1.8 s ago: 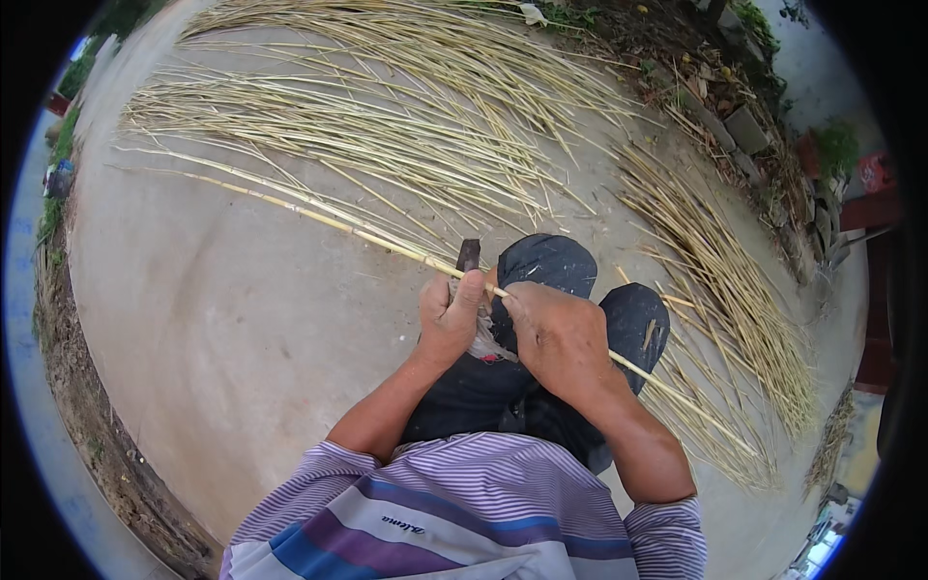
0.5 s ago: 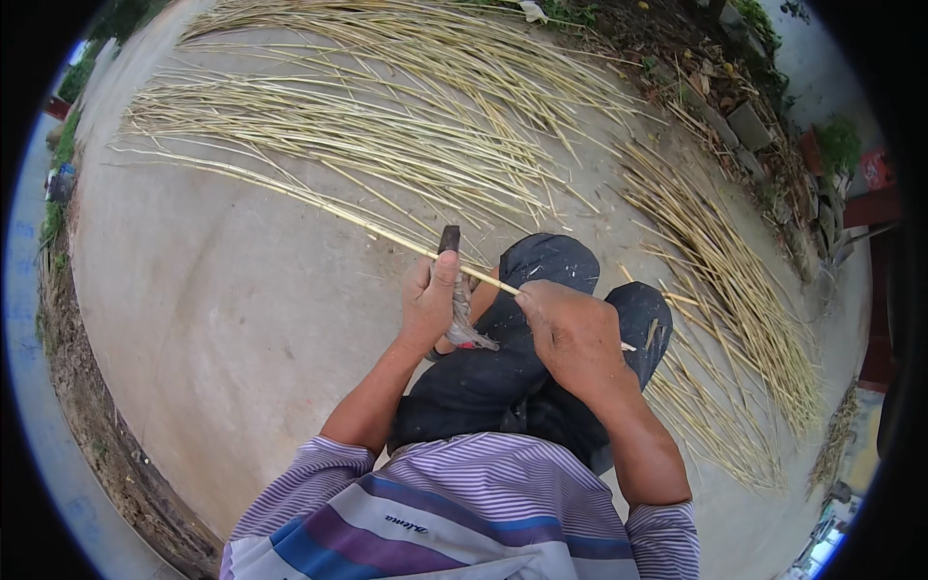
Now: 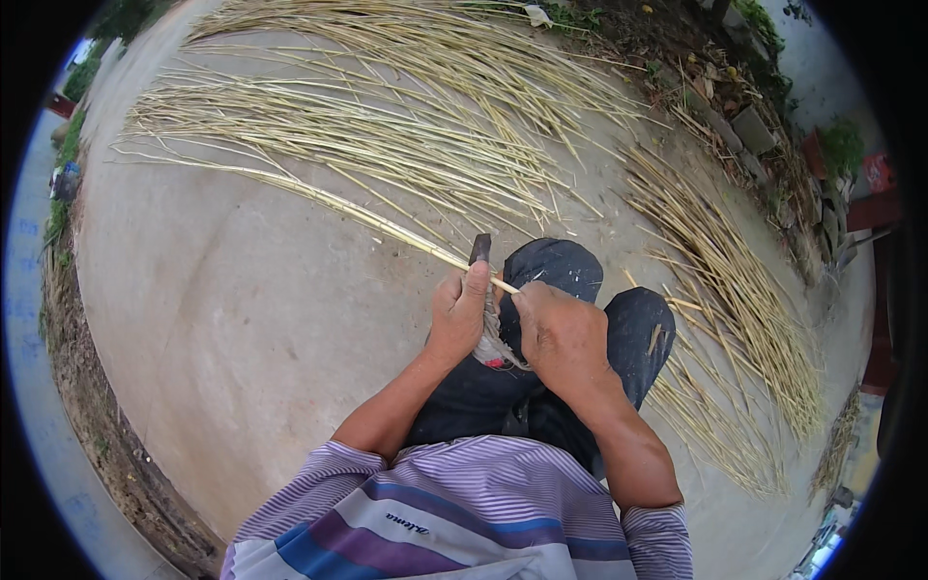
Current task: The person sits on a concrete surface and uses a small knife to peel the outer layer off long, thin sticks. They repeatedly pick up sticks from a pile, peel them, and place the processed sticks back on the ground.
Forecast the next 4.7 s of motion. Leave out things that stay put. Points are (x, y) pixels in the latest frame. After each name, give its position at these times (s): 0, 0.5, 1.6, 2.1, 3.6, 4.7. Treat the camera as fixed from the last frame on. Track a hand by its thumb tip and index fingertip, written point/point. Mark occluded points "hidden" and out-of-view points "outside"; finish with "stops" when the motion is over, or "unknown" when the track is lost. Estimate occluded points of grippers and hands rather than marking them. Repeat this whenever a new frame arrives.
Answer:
small knife with cloth-wrapped handle: (481, 287) (460, 331) (448, 348) (452, 296) (359, 355) hidden
long pale yellow stick: (362, 216) (308, 198) (263, 218) (255, 200) hidden hidden
thin orange-tipped stick: hidden hidden hidden hidden (689, 355) (671, 366)
left hand: (479, 262)/(490, 290) (504, 288)/(487, 296) (464, 349)/(463, 360) (464, 261)/(466, 262) (371, 347)/(370, 357) (360, 333)/(355, 325)
right hand: (521, 301)/(533, 310) (517, 296)/(508, 312) (475, 321)/(471, 333) (478, 281)/(477, 291) (619, 317)/(620, 310) (639, 341)/(638, 337)

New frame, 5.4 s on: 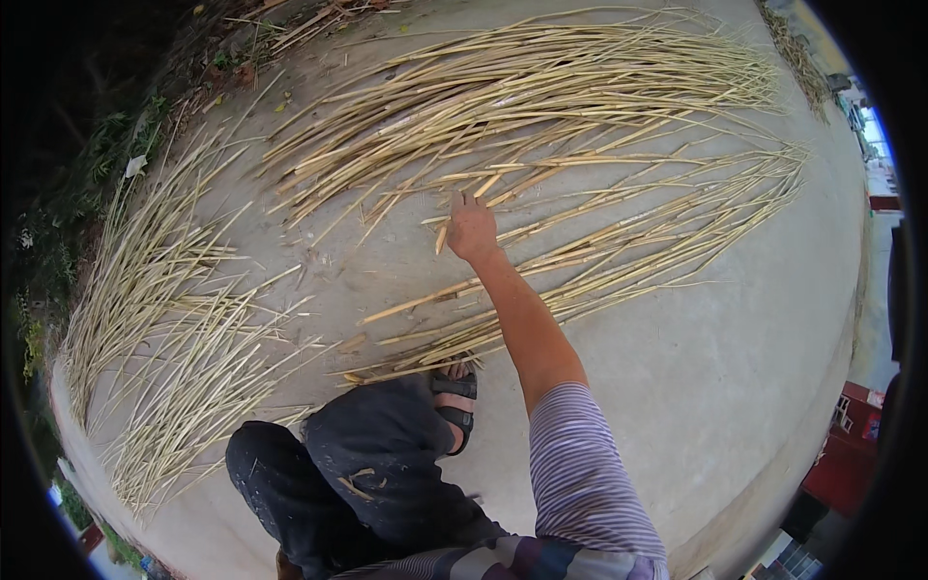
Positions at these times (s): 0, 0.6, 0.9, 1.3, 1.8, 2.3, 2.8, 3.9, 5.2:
small knife with cloth-wrapped handle: hidden hidden hidden (231, 512) outside outside outside outside outside
long yellow-tan stick: (594, 204) (594, 204) (596, 195) (565, 310) (405, 500) (402, 507) (389, 520) (386, 524) (294, 519)
left hand: (301, 550)/(296, 543) (297, 559)/(290, 554) (291, 555)/(286, 548) (228, 501)/(229, 508) outside/(237, 577) outside outside outside outside/(209, 579)
right hand: (452, 222)/(456, 204) (464, 217)/(463, 208) (457, 244)/(452, 236) (314, 447)/(298, 438) outside outside outside outside outside

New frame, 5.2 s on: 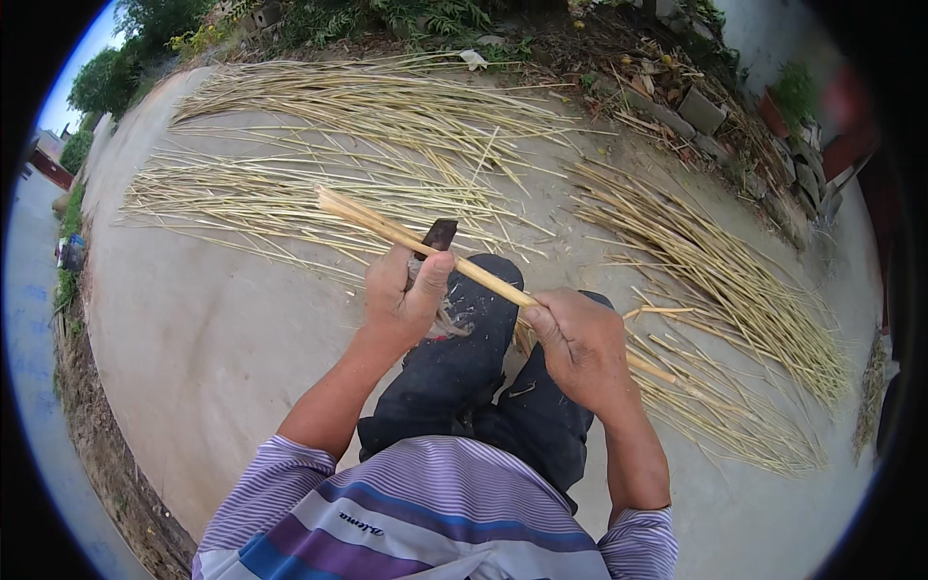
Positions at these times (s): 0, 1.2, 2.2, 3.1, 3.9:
small knife with cloth-wrapped handle: (429, 267) (467, 291) (386, 272) (392, 268) (417, 293)
long yellow-tan stick: (558, 315) (512, 307) (471, 294) (466, 289) (442, 300)
left hand: (452, 260)/(438, 258) (486, 289)/(475, 282) (386, 271)/(418, 279) (383, 266)/(404, 273) (415, 290)/(432, 298)
right hand: (531, 311)/(534, 307) (516, 322)/(526, 318) (521, 322)/(524, 311) (534, 332)/(537, 318) (491, 333)/(503, 329)

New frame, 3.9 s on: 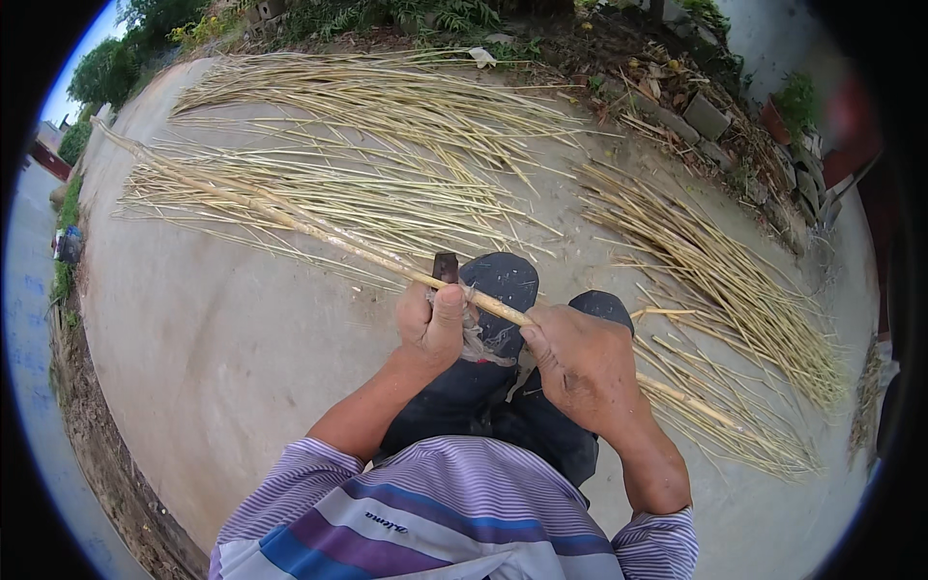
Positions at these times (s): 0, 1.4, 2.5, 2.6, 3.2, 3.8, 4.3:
small knife with cloth-wrapped handle: (451, 293) (403, 324) (367, 306) (350, 300) (378, 303) (382, 308) (359, 302)
long yellow-tan stick: (478, 300) (390, 315) (367, 297) (365, 293) (378, 294) stops
left hand: (452, 290)/(463, 297) (387, 318)/(409, 313) (340, 294)/(370, 302) (324, 290)/(356, 298) (362, 285)/(384, 301) (358, 294)/(386, 307) (360, 291)/(378, 310)
right hand: (529, 334)/(540, 330) (399, 332)/(412, 326) (387, 306)/(396, 311) (394, 304)/(403, 308) (399, 307)/(403, 304) (389, 313)/(400, 310) (393, 305)/(405, 312)

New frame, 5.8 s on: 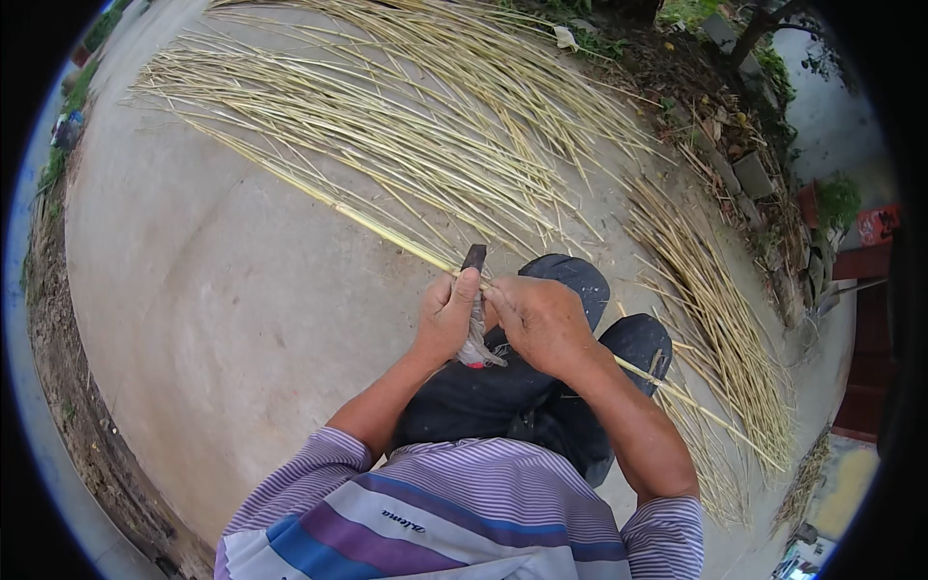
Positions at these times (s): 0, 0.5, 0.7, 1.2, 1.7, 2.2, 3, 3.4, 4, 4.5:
small knife with cloth-wrapped handle: (473, 294) (450, 286) (482, 300) (432, 282) (430, 254) (470, 279) (461, 261) (479, 259) (505, 249) (526, 231)
long yellow-tan stick: (457, 271) (450, 273) (454, 275) (390, 249) (406, 223) (420, 237) (415, 217) (414, 199) (438, 170) hidden
left hand: (459, 269)/(469, 291) (445, 267)/(452, 290) (477, 279)/(476, 302) (424, 253)/(431, 276) (423, 224)/(434, 246) (463, 250)/(468, 272) (465, 237)/(472, 262) (492, 242)/(493, 267) (510, 219)/(510, 248) (531, 196)/(532, 223)
right hand: (498, 300)/(509, 309) (509, 305)/(511, 309) (506, 302)/(510, 310) (532, 305)/(535, 311) (509, 272)/(521, 280) (508, 280)/(517, 290) (525, 280)/(533, 291) (541, 279)/(546, 290) (575, 271)/(574, 280) (567, 235)/(559, 245)

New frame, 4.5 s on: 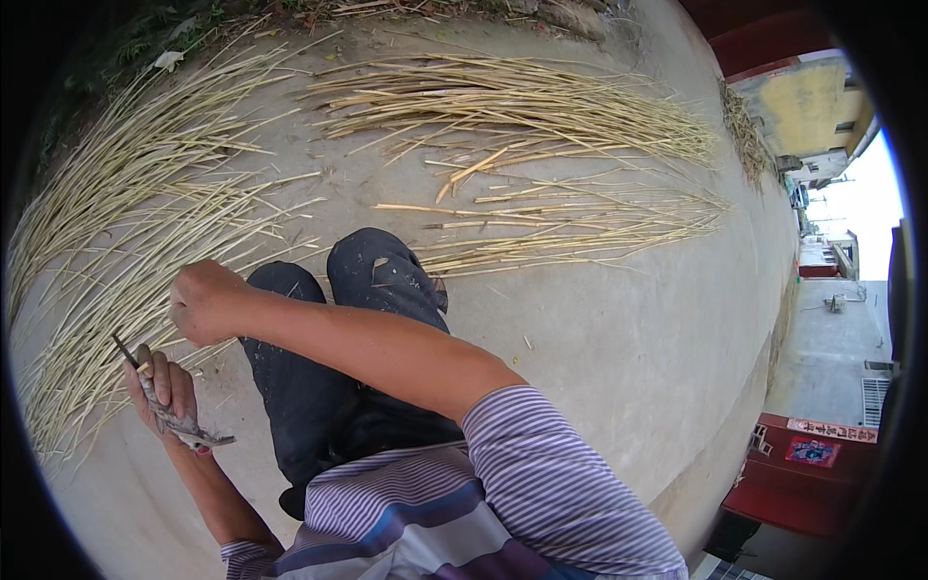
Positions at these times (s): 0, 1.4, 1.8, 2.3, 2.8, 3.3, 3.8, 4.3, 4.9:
small knife with cloth-wrapped handle: (151, 387) (228, 462) (226, 461) (222, 462) (211, 427) (151, 369) (172, 371) (169, 411) (215, 435)
thick orange-tan stick: (544, 223) (544, 223) (544, 223) (552, 212) (592, 179) (678, 217) (588, 246) (447, 339) (456, 371)
left hand: (125, 369)/(146, 377) (222, 426)/(217, 435) (225, 424)/(217, 435) (224, 428)/(215, 434) (211, 409)/(208, 423) (146, 335)/(153, 349) (171, 356)/(175, 356) (195, 422)/(176, 394) (242, 442)/(204, 399)
right hand: (190, 310)/(200, 319) (419, 226)/(422, 219) (455, 234)/(457, 217) (469, 218)/(468, 213) (463, 198)/(460, 181) (385, 306)/(383, 277) (298, 311)/(295, 279) (226, 434)/(191, 397) (246, 475)/(218, 451)

